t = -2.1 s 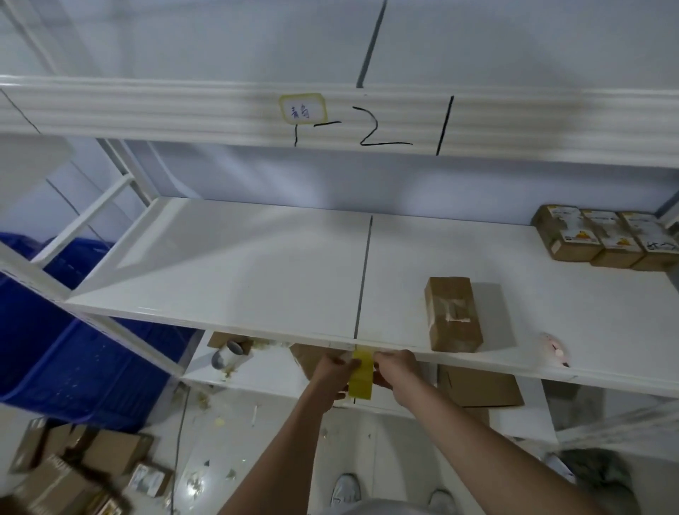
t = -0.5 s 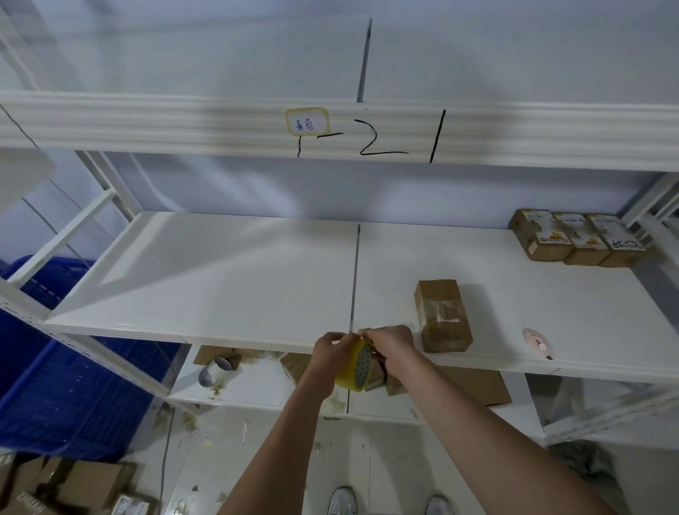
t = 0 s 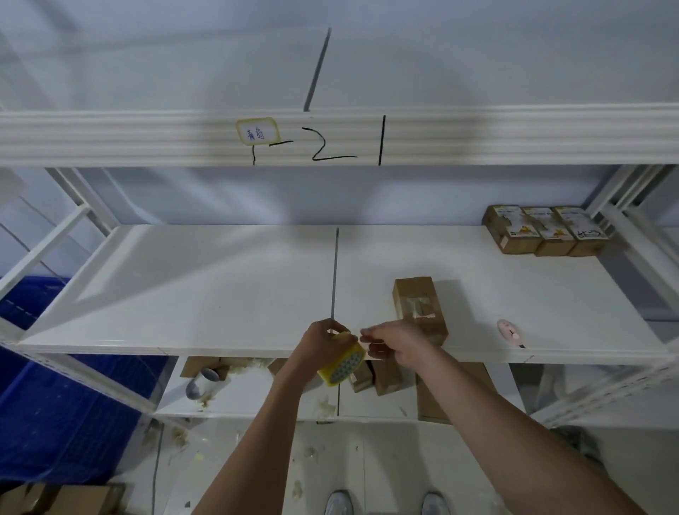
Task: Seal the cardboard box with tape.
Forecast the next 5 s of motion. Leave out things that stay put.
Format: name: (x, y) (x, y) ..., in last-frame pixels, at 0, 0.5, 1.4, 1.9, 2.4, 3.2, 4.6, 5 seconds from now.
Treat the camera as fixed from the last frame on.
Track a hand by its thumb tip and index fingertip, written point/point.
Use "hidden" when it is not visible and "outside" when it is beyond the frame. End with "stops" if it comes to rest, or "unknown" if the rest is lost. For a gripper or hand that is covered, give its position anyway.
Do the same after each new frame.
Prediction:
yellow tape roll: (342, 360) (369, 336) (389, 310) (399, 306) (383, 309) (368, 313) (368, 318) (369, 322)
left hand: (354, 332)/(348, 333) (379, 313)/(370, 316) (396, 291)/(390, 296) (410, 284)/(402, 290) (401, 288)/(388, 290) (394, 290)/(374, 297) (393, 296)/(371, 297) (391, 297)/(370, 299)
right hand: (361, 336)/(363, 337) (400, 321)/(401, 313) (424, 298)/(426, 298) (438, 295)/(442, 298) (442, 287)/(447, 292) (448, 293)/(452, 298) (441, 302)/(446, 307) (441, 306)/(444, 309)

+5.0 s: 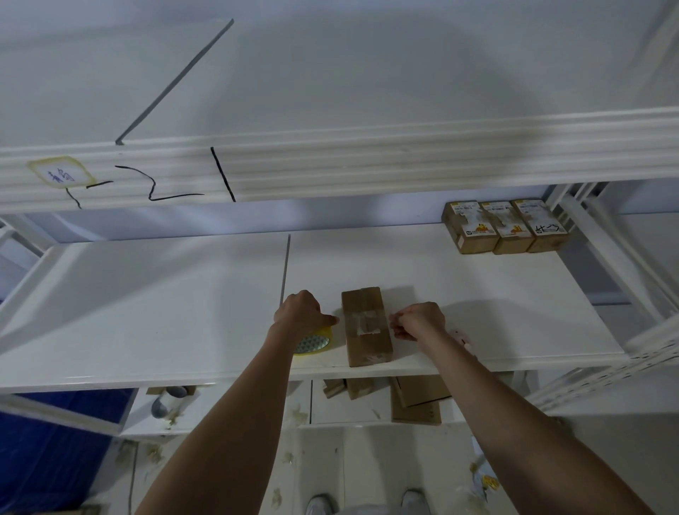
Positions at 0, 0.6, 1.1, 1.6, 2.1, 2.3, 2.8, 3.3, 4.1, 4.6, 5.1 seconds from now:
right hand: (389, 319)/(394, 321) (388, 320)/(393, 322) (389, 328)/(390, 328) (391, 337)/(386, 334) (399, 333)/(390, 333) (394, 335)/(387, 334) (390, 339)/(394, 341) (363, 329)/(372, 315) (349, 342)/(378, 303) (349, 326)/(384, 298) (353, 330)/(383, 302)

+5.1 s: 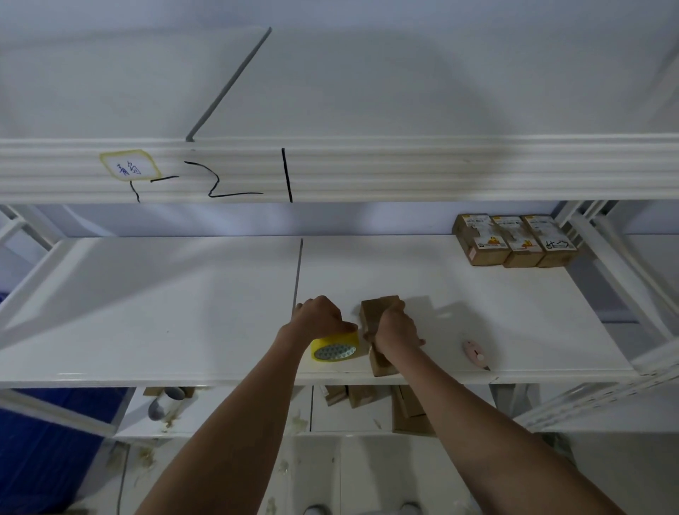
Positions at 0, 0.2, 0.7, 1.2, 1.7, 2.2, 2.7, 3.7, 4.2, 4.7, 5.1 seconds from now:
yellow tape roll: (335, 345) (334, 345) (338, 335) (329, 332) (335, 332) (351, 328) (352, 327) (351, 327) (350, 326) (342, 330) (351, 335)
left hand: (355, 322)/(338, 329) (355, 321)/(338, 330) (352, 315)/(328, 329) (353, 315)/(330, 319) (360, 316)/(338, 308) (375, 312)/(354, 307) (377, 310)/(355, 306) (377, 314)/(355, 305) (380, 317)/(354, 310) (372, 319)/(346, 307) (376, 324)/(353, 312)
right hand: (367, 336)/(398, 310) (367, 332)/(399, 309) (370, 322)/(403, 311) (376, 316)/(403, 311) (384, 323)/(399, 319) (398, 325)/(412, 307) (404, 323)/(390, 323) (378, 332)/(402, 326) (394, 335)/(396, 336) (382, 324)/(399, 327) (384, 325)/(400, 316)

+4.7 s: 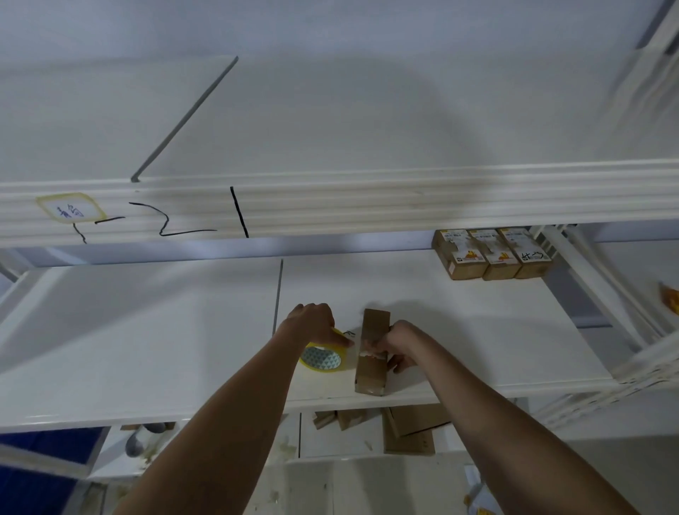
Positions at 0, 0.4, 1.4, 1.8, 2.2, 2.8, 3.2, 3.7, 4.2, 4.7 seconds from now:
yellow tape roll: (323, 354) (332, 358) (337, 360) (333, 360) (314, 358) (320, 370) (317, 373) (317, 366) (299, 361) (319, 363)
left hand: (353, 341)/(326, 329) (357, 346)/(334, 334) (361, 346)/(332, 347) (349, 340)/(326, 346) (348, 342)/(315, 344) (348, 353)/(326, 345) (346, 357)/(321, 359) (331, 347)/(306, 355) (326, 349)/(302, 350) (341, 350)/(315, 356)
right hand: (363, 346)/(381, 346) (365, 346)/(382, 336) (359, 342)/(380, 330) (361, 340)/(368, 338) (362, 336)/(372, 326) (360, 335)/(362, 337) (349, 362)/(358, 348) (358, 358)/(362, 343) (357, 348)/(360, 330) (372, 348)/(365, 338)

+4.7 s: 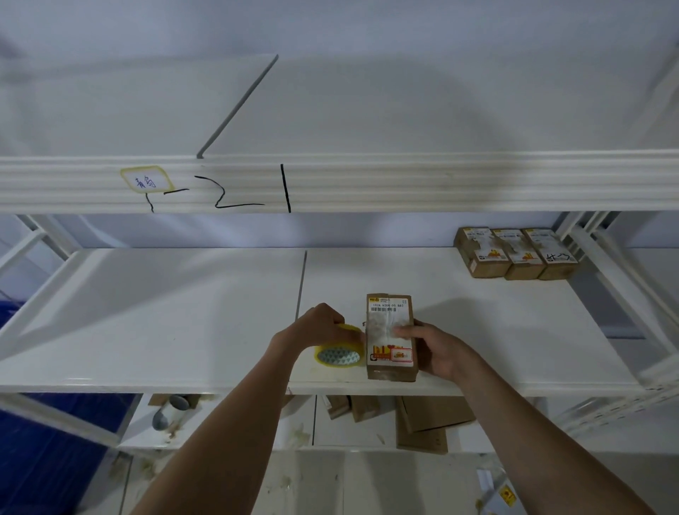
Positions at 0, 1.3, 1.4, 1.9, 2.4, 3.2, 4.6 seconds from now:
small brown cardboard box: (392, 337) (386, 344) (388, 344) (391, 337) (383, 331) (383, 340) (379, 346)
left hand: (361, 336)/(336, 341) (362, 318)/(348, 336) (359, 323)/(345, 336) (359, 326)/(337, 332) (363, 323)/(338, 329) (358, 331)/(338, 338) (355, 338)/(335, 343)
right hand: (392, 335)/(384, 326) (368, 348)/(374, 341) (371, 347)/(377, 342) (375, 334)/(382, 336) (381, 331)/(377, 326) (372, 339)/(374, 341) (366, 340)/(391, 321)

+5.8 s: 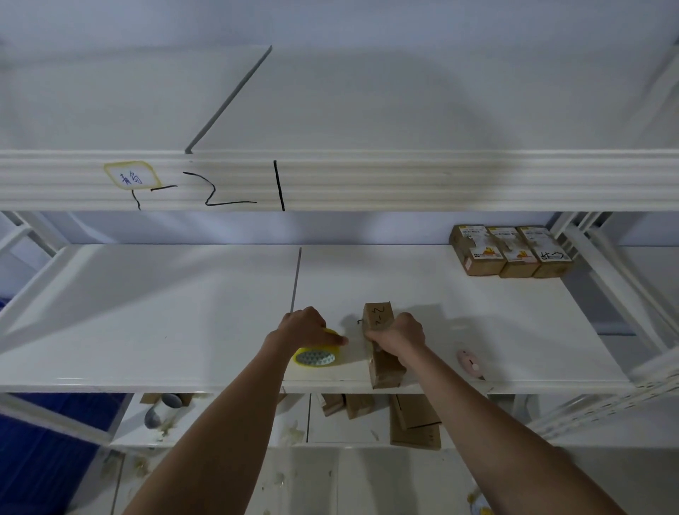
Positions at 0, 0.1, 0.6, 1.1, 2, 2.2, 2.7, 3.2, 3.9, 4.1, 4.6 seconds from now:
yellow tape roll: (317, 351) (317, 350) (327, 355) (343, 357) (345, 354) (350, 350) (325, 350) (335, 343) (338, 339) (338, 338) (325, 343)
small brown cardboard box: (383, 344) (380, 344) (374, 344) (384, 345) (387, 345) (393, 343) (389, 335) (386, 329) (383, 330) (385, 331) (390, 331)
left hand: (350, 338)/(320, 342) (352, 337)/(321, 338) (364, 343)/(333, 340) (372, 338)/(344, 328) (371, 335)/(346, 336) (363, 329)/(339, 339) (355, 336)/(327, 338) (362, 323)/(336, 330) (363, 327)/(342, 328) (357, 319)/(342, 326) (354, 325)/(327, 329)
right hand: (365, 331)/(384, 329) (363, 328)/(383, 327) (377, 332)/(378, 339) (386, 330)/(384, 342) (375, 339)/(387, 337) (384, 340)/(391, 334) (387, 330)/(390, 320) (389, 322)/(385, 318) (360, 332)/(375, 327) (366, 333)/(383, 328) (377, 331)/(390, 333)

